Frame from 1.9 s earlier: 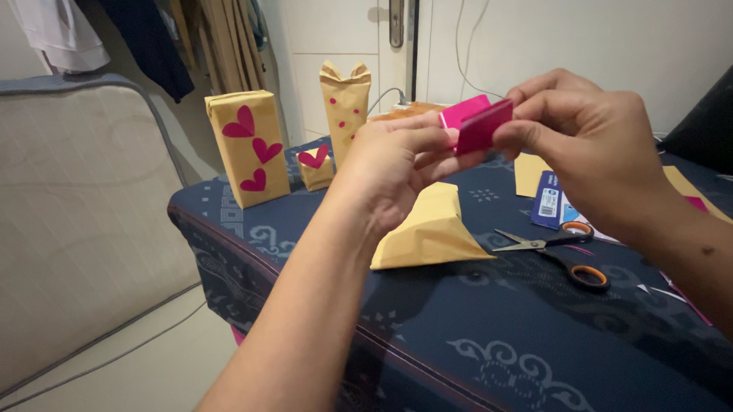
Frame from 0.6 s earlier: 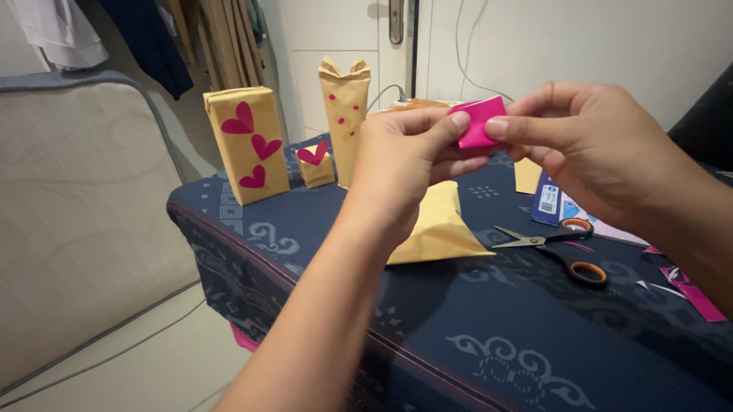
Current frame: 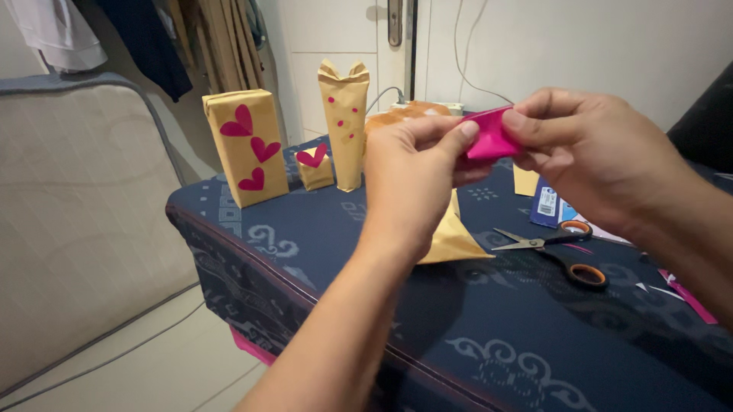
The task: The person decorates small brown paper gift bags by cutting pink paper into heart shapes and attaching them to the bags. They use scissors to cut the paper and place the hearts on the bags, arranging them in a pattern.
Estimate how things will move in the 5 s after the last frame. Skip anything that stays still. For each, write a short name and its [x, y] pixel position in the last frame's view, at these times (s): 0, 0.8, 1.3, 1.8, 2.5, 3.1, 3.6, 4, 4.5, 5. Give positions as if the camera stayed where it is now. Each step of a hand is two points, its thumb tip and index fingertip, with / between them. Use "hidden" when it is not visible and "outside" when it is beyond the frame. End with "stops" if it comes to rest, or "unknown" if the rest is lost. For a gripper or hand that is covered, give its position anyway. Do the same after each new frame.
folded pink paper square: [490, 135] [495, 147] [478, 134] [466, 134] [476, 141] [479, 151] [455, 149] [442, 149] [401, 126] [401, 113]
black and orange scissors: [545, 245] [545, 245] [545, 245] [545, 245] [545, 245] [545, 245] [545, 245] [551, 247] [537, 180] [466, 149]
left hand: [472, 119]/[482, 121] [485, 133]/[489, 138] [463, 113]/[464, 117] [447, 117]/[451, 125] [490, 120]/[491, 125] [478, 116]/[481, 129] [452, 141]/[465, 149] [437, 150]/[447, 151] [386, 121]/[402, 123] [387, 114]/[397, 114]
right hand: [519, 108]/[512, 128] [512, 146]/[507, 144] [500, 132]/[486, 138] [492, 148]/[481, 156] [502, 147]/[518, 122] [500, 144]/[517, 128] [570, 185]/[562, 173] [589, 272]/[545, 235] [538, 203]/[529, 212] [518, 108]/[439, 197]

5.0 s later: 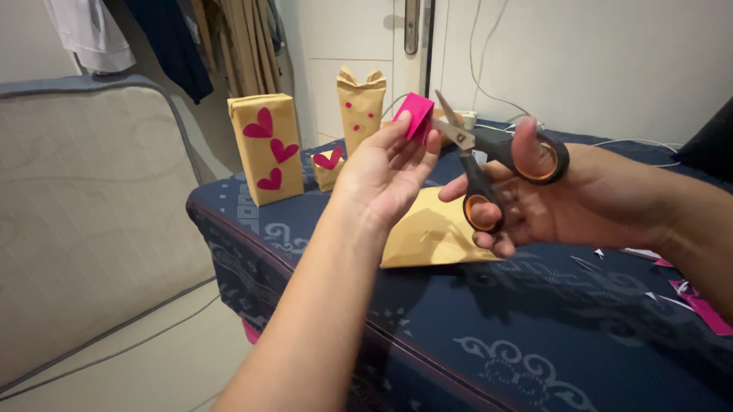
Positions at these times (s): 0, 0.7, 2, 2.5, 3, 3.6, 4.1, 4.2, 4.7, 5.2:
folded pink paper square: [415, 117] [422, 108] [443, 102] [446, 101] [446, 99] [454, 119] [473, 116] [478, 116] [486, 120] [493, 121]
black and orange scissors: [479, 149] [484, 138] [488, 133] [491, 129] [491, 127] [527, 130] [535, 88] [540, 86] [542, 85] [556, 81]
left hand: [401, 117]/[411, 117] [413, 110]/[411, 122] [434, 102]/[439, 117] [438, 98]/[437, 123] [440, 97]/[435, 123] [449, 116]/[445, 135] [468, 115]/[466, 130] [475, 113]/[471, 127] [480, 116]/[463, 87] [473, 109]/[481, 100]
right hand: [528, 113]/[451, 197] [542, 102]/[469, 185] [542, 104]/[467, 176] [545, 100]/[472, 173] [538, 106]/[478, 170] [503, 157]/[518, 160] [518, 121]/[506, 125] [521, 119]/[510, 114] [517, 124]/[513, 108] [524, 118]/[522, 104]

